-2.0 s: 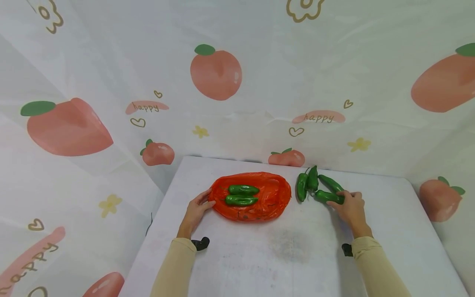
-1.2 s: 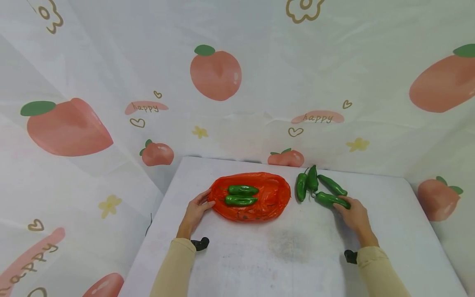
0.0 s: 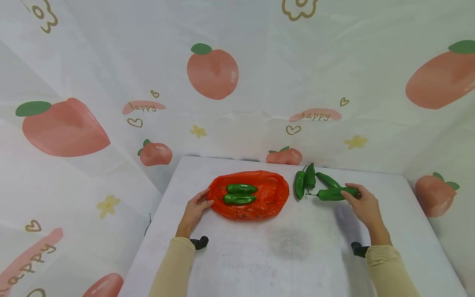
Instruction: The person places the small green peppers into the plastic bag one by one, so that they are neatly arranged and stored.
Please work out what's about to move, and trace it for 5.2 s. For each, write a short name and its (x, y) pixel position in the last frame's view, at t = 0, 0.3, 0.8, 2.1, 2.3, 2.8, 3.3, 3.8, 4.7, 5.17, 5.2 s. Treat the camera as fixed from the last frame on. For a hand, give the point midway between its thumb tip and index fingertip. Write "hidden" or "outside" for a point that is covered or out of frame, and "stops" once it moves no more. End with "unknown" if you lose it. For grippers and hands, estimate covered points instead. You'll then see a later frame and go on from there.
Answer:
green pepper: (337, 195) (332, 194) (325, 189) (298, 174) (291, 175) (275, 179) (267, 182) (257, 190) (246, 198) (241, 200) (241, 200)
right hand: (345, 189) (340, 190) (332, 186) (306, 174) (299, 175) (283, 178) (274, 180) (263, 187) (253, 195) (249, 196) (249, 196)

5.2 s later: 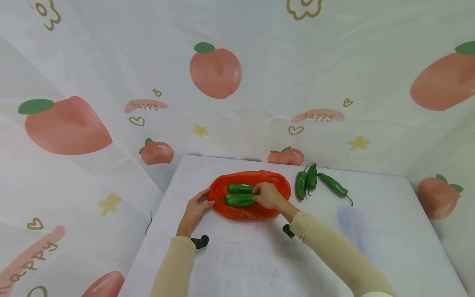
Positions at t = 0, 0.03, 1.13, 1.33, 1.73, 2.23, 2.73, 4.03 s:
right hand: (251, 196) (250, 196) (247, 201) (246, 201) (245, 203) (241, 203) (239, 195) unknown

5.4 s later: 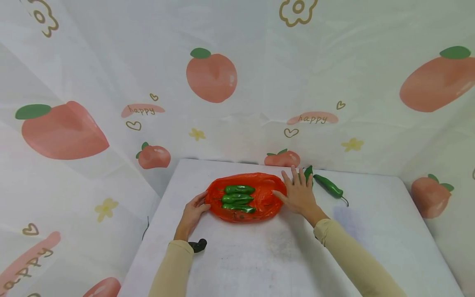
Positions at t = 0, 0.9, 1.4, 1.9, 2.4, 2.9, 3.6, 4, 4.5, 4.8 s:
right hand: (277, 183) (300, 182) (316, 184) (326, 183) (331, 185) (335, 189) (336, 191) (337, 193) (341, 192) (342, 189)

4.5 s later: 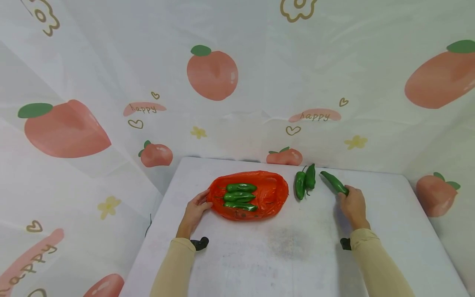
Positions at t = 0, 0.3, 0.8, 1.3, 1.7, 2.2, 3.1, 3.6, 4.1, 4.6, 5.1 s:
green pepper: (334, 182) (335, 180) (333, 174) (328, 169) (321, 167) (311, 167) (289, 172) (275, 177) (263, 184) (255, 192) (248, 196)
right hand: (344, 190) (345, 187) (343, 182) (338, 178) (331, 175) (322, 175) (300, 179) (286, 183) (274, 189) (265, 196) (257, 198)

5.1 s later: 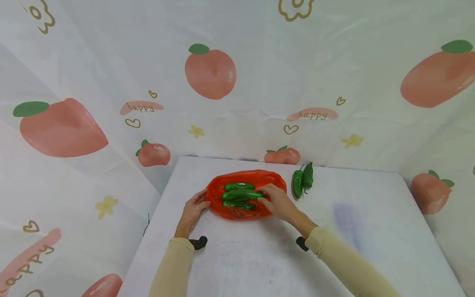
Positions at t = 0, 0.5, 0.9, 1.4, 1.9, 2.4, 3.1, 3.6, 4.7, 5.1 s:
green pepper: (246, 195) (243, 197) (240, 199) (238, 200) stops
right hand: (255, 197) (250, 200) (248, 201) (245, 203) (244, 205) (244, 202) (241, 196) (241, 193) unknown

